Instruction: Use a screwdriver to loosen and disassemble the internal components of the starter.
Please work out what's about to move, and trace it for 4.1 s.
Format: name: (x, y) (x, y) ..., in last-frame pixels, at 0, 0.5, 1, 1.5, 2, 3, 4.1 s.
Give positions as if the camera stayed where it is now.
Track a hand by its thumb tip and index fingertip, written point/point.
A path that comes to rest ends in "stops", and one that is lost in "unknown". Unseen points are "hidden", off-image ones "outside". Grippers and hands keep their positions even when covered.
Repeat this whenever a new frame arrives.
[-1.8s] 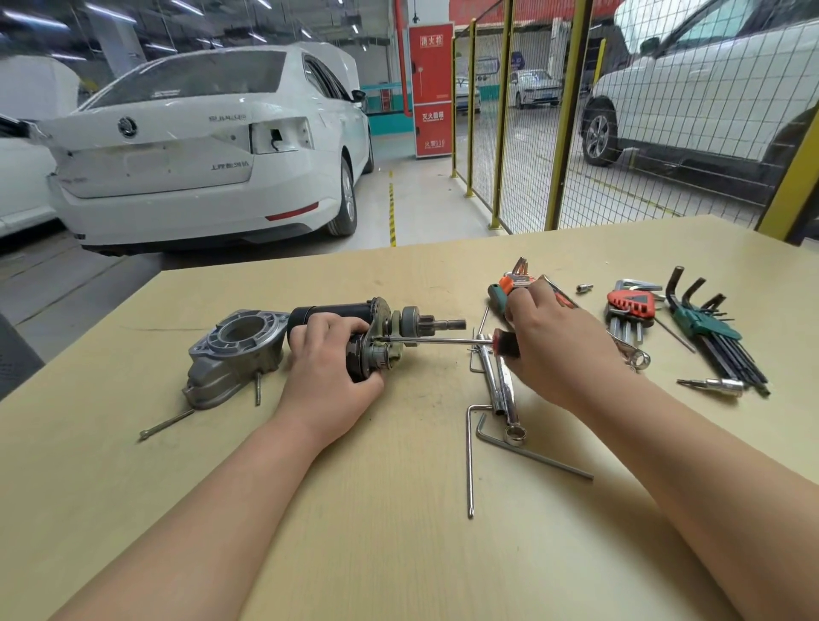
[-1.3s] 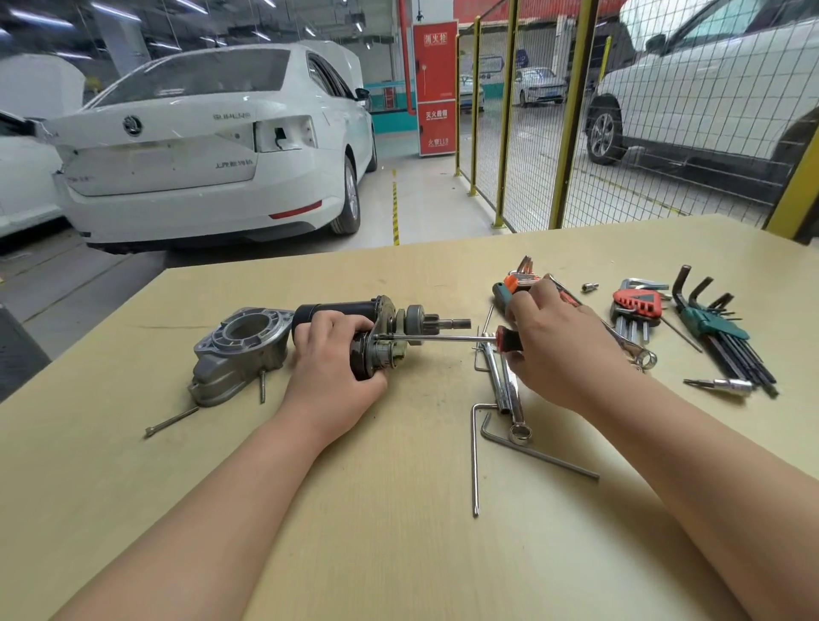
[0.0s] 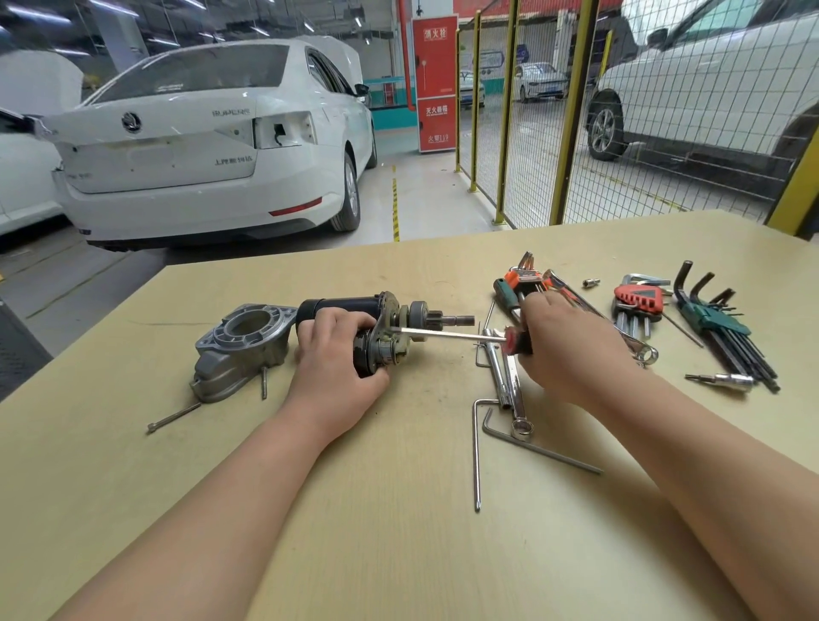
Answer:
red and black screwdriver: (511, 341) (431, 312) (449, 315) (419, 328) (456, 320) (488, 323) (544, 373)
black starter motor body: (348, 309) (343, 309) (361, 320) (363, 344) (391, 342) (389, 346) (409, 344)
black solenoid with copper terminals: (361, 352) (354, 352) (348, 327) (344, 338) (350, 334) (312, 356) (296, 420)
metal cylindrical plunger: (384, 350) (389, 355) (391, 335) (397, 330) (420, 318) (447, 338) (438, 339)
metal pinion drive gear: (421, 319) (422, 318) (424, 335) hidden hidden (463, 336) (476, 333)
black round end cap: (305, 311) (306, 313) hidden hidden hidden (344, 349) (346, 337)
left hand: (383, 365)/(377, 326) (388, 370)/(377, 322) (396, 350)/(381, 302) (395, 374)/(378, 308) (379, 344)/(380, 309) (337, 367)/(344, 320) (428, 360)/(425, 323)
right hand: (522, 334)/(531, 323) (420, 332)/(429, 342) (432, 332)/(435, 304) (402, 347)/(406, 327) (429, 336)/(432, 318) (464, 347)/(457, 324) (519, 332)/(535, 319)

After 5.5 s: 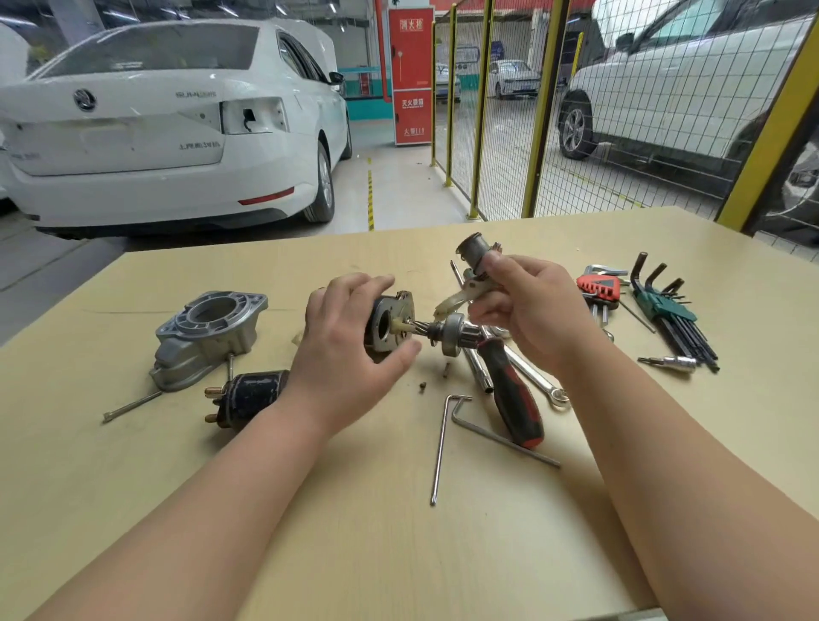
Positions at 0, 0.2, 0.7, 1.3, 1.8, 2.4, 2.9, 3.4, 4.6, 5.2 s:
red and black screwdriver: (502, 374) (502, 374) (502, 374) (534, 410) (536, 402) (535, 377) stops
black starter motor body: (374, 323) (356, 317) stops
metal cylindrical plunger: (476, 252) (437, 290) (432, 288) (396, 387) (392, 388) (394, 364) (345, 411) (375, 384) (348, 420) (348, 420)
beige plastic fork lever: (458, 300) (418, 329) (403, 331) (380, 412) (369, 399) (348, 363) (330, 373) (335, 360) (338, 381) (319, 373)
coil spring: hidden hidden hidden hidden hidden (403, 370) (403, 389) (398, 384) hidden hidden
left hand: (415, 339)/(391, 281) (430, 337)/(417, 321) (405, 342)/(394, 335) (384, 414)/(371, 415) (362, 393)/(367, 390) (348, 361)/(358, 357) (323, 357)/(333, 368) (324, 350)/(343, 357) (334, 377)/(315, 373) (307, 374)/(314, 349)
right hand: (480, 259)/(470, 275) (439, 282)/(436, 303) (431, 303)/(428, 316) (456, 351)/(458, 375) (458, 300)/(446, 302) (381, 390)/(387, 378) (386, 408)/(386, 368) (351, 400)/(360, 345) (354, 375)/(358, 370) (335, 423)/(325, 398)

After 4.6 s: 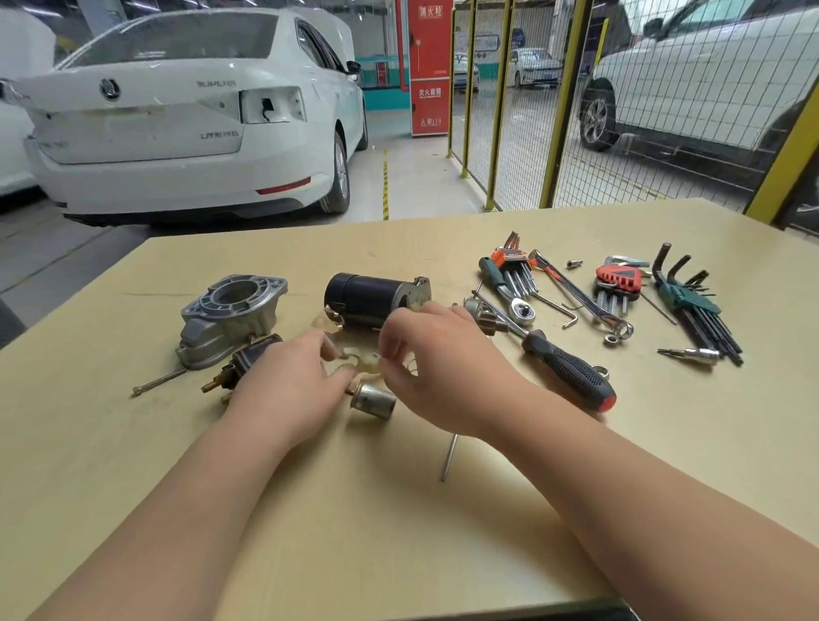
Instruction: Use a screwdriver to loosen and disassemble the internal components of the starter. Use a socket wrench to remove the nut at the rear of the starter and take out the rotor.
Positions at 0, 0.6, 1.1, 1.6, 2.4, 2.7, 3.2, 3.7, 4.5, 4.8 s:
black starter motor body: (374, 298) (374, 298) (381, 297) (344, 289) (346, 293) (326, 295) stops
beige plastic fork lever: (358, 360) (334, 353) stops
coil spring: hidden hidden (434, 373) (434, 373) (434, 373) (434, 373) (434, 373) (446, 492) (309, 386) (296, 377)
metal pinion drive gear: (477, 314) (477, 314) (469, 317) (495, 268) (441, 296) (445, 306) (457, 312) stops
black round end cap: (335, 293) (335, 293) (338, 288) (309, 273) (296, 279) (290, 282) stops
thin silver hex key: (449, 457) (449, 457) (449, 457) (449, 457) (449, 457) (449, 457) (449, 457) (449, 457) (392, 407) (354, 441)
left hand: (353, 359)/(334, 355) (326, 355)/(333, 332) (417, 313)/(390, 326) (337, 280)/(334, 316) (382, 313)/(332, 278) (444, 403)/(420, 386) (355, 342)/(349, 309) (501, 471)/(477, 417) (317, 389)/(323, 380) (305, 379)/(312, 367)
right hand: (374, 355)/(377, 351) (354, 402)/(345, 378) (446, 341)/(466, 312) (462, 285)/(483, 254) (428, 276)/(460, 284) (446, 285)/(465, 282) (448, 324)/(453, 331) (428, 353)/(443, 348) (423, 358)/(417, 364) (391, 376)/(387, 373)

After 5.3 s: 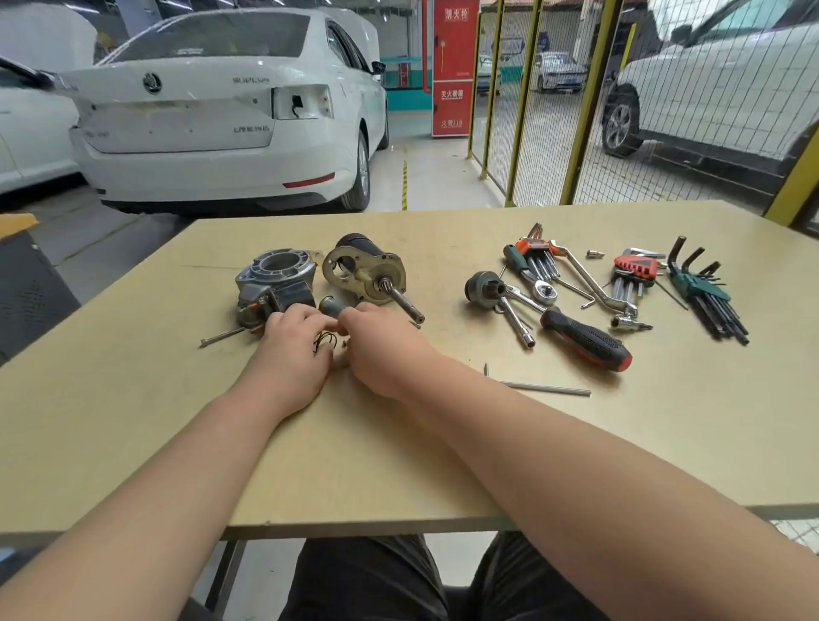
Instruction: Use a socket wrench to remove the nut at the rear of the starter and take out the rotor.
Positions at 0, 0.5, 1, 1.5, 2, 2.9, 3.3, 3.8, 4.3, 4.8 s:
black starter motor body: (363, 269) (363, 269) (377, 271) (404, 257) (442, 279) (429, 300) (429, 297) (432, 297) (396, 290) (407, 294)
long chrome socket wrench bar: (516, 321) (516, 321) (526, 337) (520, 288) (528, 244) (519, 302) (513, 303) (511, 307) (525, 318) (511, 318)
black round end cap: (352, 243) (352, 243) (391, 235) (422, 228) (488, 264) (485, 300) (481, 300) (481, 300) (475, 300) (468, 300)
thin silver hex key: (428, 363) (455, 352) (487, 338) stops
left hand: (325, 340)/(335, 320) (330, 327)/(339, 322) (396, 240)/(357, 232) (428, 239)/(409, 254) (454, 292)/(420, 259) (461, 330)/(433, 290) (470, 319)/(431, 288) (476, 319)/(442, 272) (480, 318)/(477, 313) (467, 338)/(475, 274)
right hand: (352, 340)/(341, 326) (356, 366)/(358, 355) (514, 274)/(516, 283) (543, 281)/(547, 291) (527, 262)/(519, 266) (536, 279)/(519, 293) (525, 291)/(514, 302) (523, 300)/(508, 309) (546, 286)/(541, 318) (531, 314)/(539, 340)

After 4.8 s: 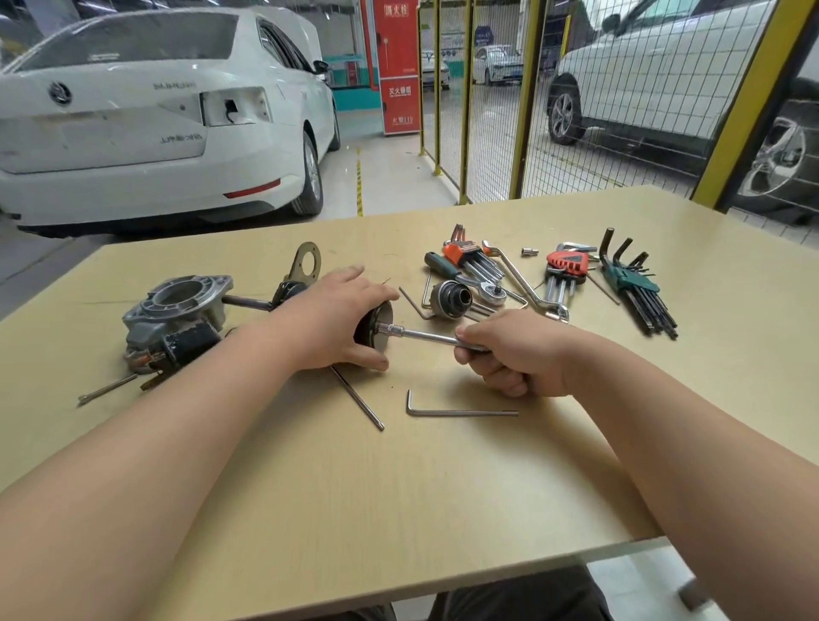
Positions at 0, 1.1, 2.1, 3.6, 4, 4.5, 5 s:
long chrome socket wrench bar: (433, 337) (421, 324) (417, 321) (413, 329) (423, 329) (416, 334) (409, 341)
left hand: (391, 361)/(397, 289) (402, 325)/(406, 316) (409, 325)/(413, 311) (407, 333)/(402, 328) (398, 340)/(408, 304) (394, 343)/(405, 302) (402, 346)/(412, 296)
right hand: (454, 330)/(462, 359) (440, 320)/(446, 344) (436, 316)/(443, 316) (418, 327)/(431, 318) (434, 325)/(441, 330) (426, 326)/(431, 339) (422, 341)/(429, 338)

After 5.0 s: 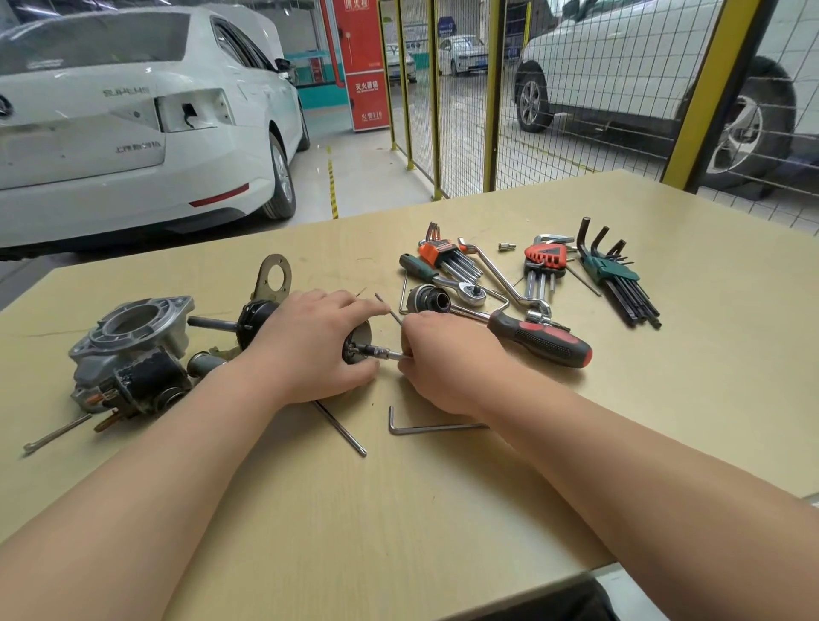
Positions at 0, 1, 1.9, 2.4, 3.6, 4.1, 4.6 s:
black starter motor body: (288, 329) (277, 338) (272, 339) (271, 340) (303, 326) stops
long chrome socket wrench bar: (386, 355) (380, 348) (380, 351) (377, 352) (489, 353) stops
black round end cap: (357, 343) (360, 346) (360, 345) (361, 346) (354, 317) (334, 325) (434, 239)
left hand: (380, 358)/(388, 303) (384, 349)/(382, 328) (382, 353)/(377, 311) (380, 355)/(377, 309) (330, 356)/(318, 286) (340, 357)/(320, 304) (330, 353)/(302, 302)
right hand: (401, 351)/(409, 346) (407, 348)/(412, 336) (395, 352)/(409, 336) (393, 354)/(398, 327) (318, 347)/(331, 283) (302, 345)/(328, 276) (385, 252)/(409, 213)

